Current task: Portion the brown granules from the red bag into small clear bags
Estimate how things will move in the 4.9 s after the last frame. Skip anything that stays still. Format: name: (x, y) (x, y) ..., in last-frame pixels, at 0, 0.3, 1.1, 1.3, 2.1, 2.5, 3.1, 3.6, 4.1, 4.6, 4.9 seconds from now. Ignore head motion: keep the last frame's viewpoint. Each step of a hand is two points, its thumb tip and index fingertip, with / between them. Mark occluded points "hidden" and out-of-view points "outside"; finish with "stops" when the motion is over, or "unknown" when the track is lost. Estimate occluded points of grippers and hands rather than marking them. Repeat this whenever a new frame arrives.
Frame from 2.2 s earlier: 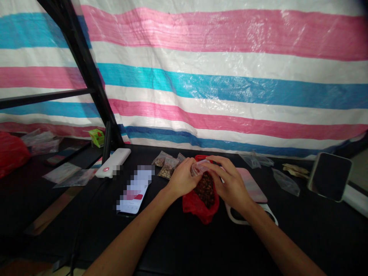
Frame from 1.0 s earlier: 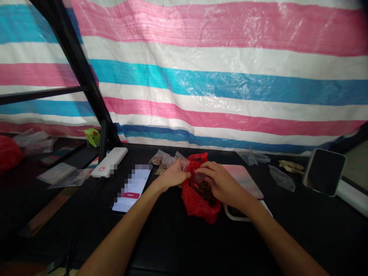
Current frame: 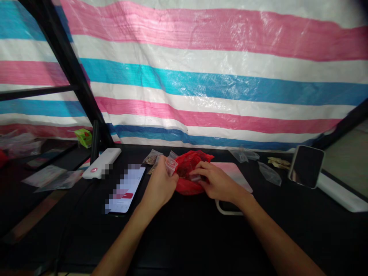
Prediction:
small clear zip bag: (171, 165) (172, 159) (168, 163) (170, 164) (180, 169) (182, 171) (182, 170) (174, 166) (184, 173) (224, 155) (225, 170)
small clear measuring cup: (195, 176) (192, 178) (190, 172) (191, 175) (190, 163) (188, 166) (187, 163) (195, 160) (192, 167) (188, 176) (188, 176)
red plastic bag of brown granules: (191, 173) (192, 176) (191, 176) (191, 177) (188, 180) stops
left hand: (174, 175)/(173, 167) (175, 167)/(172, 161) (177, 167)/(175, 163) unknown
right hand: (202, 180)/(189, 179) (198, 183)/(186, 178) (196, 179)/(188, 171) (196, 179)/(188, 172) (196, 169)/(191, 159) (196, 168)/(187, 162) (197, 168)/(188, 163) (198, 166)/(196, 157) (183, 183)/(181, 165) (220, 158)/(220, 155) (224, 172)/(221, 163)

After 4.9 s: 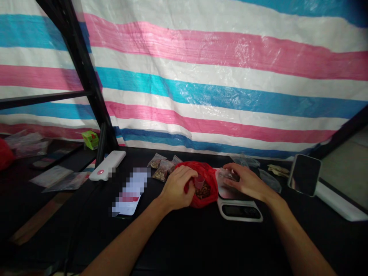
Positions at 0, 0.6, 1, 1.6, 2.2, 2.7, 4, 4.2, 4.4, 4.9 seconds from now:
small clear zip bag: (228, 176) (232, 182) (232, 182) (231, 179) (207, 180) (206, 181) (214, 176) stops
left hand: (190, 183)/(197, 180) (183, 183)/(189, 180) (183, 174)/(187, 174) (175, 167)/(179, 170) (175, 166)/(179, 169) (175, 167)/(179, 169) (183, 175)/(188, 176) stops
right hand: (226, 178)/(224, 170) (233, 167)/(228, 164) (232, 175)/(226, 161) (226, 185)/(222, 172) (207, 181)/(200, 169) (205, 183)/(200, 163) (215, 188)/(211, 187) (213, 192)/(209, 187) (214, 191)/(209, 186) (217, 187)/(213, 183)

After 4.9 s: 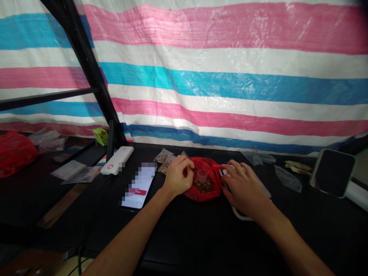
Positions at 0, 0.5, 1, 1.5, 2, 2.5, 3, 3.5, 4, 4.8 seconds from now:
small clear zip bag: (224, 172) (226, 169) (237, 168) (239, 169) (242, 160) (193, 161) (190, 161) (180, 156) (187, 162) (186, 162)
left hand: (189, 169)/(193, 171) (188, 168)/(192, 171) (187, 166)/(191, 170) (186, 165)/(190, 169) (190, 168)/(194, 170) (198, 171)/(197, 155) (190, 166)/(193, 154) (183, 162)/(182, 150) (186, 169)/(187, 165) (188, 167)/(190, 163)
right hand: (226, 183)/(222, 180) (216, 178)/(210, 171) (240, 160)/(236, 157) (234, 170)/(237, 154) (238, 163)/(240, 154) (199, 160)/(198, 159) (222, 158)/(215, 154) (222, 161)/(216, 161) (204, 175)/(201, 174) (203, 179)/(197, 170)

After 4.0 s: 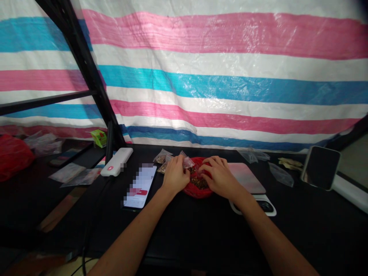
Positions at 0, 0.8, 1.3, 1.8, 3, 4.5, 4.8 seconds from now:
small clear zip bag: (186, 162) (185, 162) (181, 160) (183, 160) (191, 166) (245, 178) (245, 178)
small clear measuring cup: (201, 172) (200, 174) (197, 173) (199, 163) hidden (198, 171) (198, 171)
left hand: (185, 169)/(186, 164) (187, 167)/(188, 163) (189, 164)/(189, 161) (189, 161)/(187, 158) (191, 161)/(198, 155) (187, 168)/(192, 157) (187, 167)/(192, 157)
right hand: (203, 174)/(200, 173) (202, 177)/(195, 170) (200, 176)/(195, 169) (201, 166)/(200, 159) (192, 176)/(191, 161) (266, 166)/(260, 159) (260, 168)/(257, 160)

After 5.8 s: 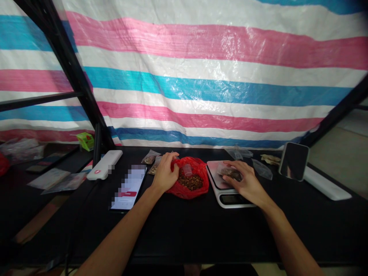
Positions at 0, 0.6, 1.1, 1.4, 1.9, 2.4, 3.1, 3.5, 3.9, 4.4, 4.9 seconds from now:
small clear zip bag: (230, 173) (227, 169) (204, 177) (205, 177) (227, 169) (227, 172) (227, 172) (228, 170) (214, 175) (206, 180) (209, 177)
right hand: (224, 176)/(224, 164) (221, 172)/(219, 160) (204, 182)/(199, 166) (205, 181)/(197, 172) (221, 170)/(222, 158) (243, 162)/(235, 157) (234, 165)/(229, 158) (223, 170)/(225, 159) (213, 176)/(209, 167) (205, 183)/(199, 168) (210, 179)/(204, 165)

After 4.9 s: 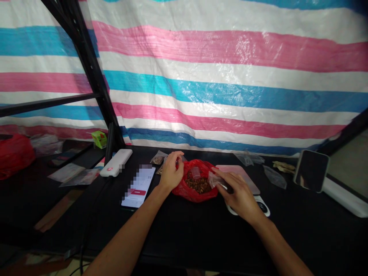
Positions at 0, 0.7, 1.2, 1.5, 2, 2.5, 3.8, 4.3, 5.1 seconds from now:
small clear zip bag: (218, 181) (236, 176) (236, 176) (236, 176) (239, 171) (187, 169) (171, 164) (182, 161) (186, 165)
small clear measuring cup: (195, 172) (195, 172) (195, 172) (195, 172) (195, 172) hidden (186, 181) (200, 156) (196, 159)
left hand: (179, 160)/(184, 155) (178, 160)/(183, 154) (178, 159)/(183, 154) (178, 159)/(183, 155) (181, 161)/(187, 159) (186, 158)/(188, 156) (163, 156)/(167, 155) (188, 160)/(185, 154) (195, 167)/(192, 158)
right hand: (219, 183)/(213, 169) (245, 178)/(239, 162) (249, 177)/(242, 163) (246, 175)/(240, 164) (238, 173)/(239, 163) (189, 166)/(186, 161) (192, 184)/(181, 182) (201, 161)/(201, 154) (199, 165)/(197, 154)

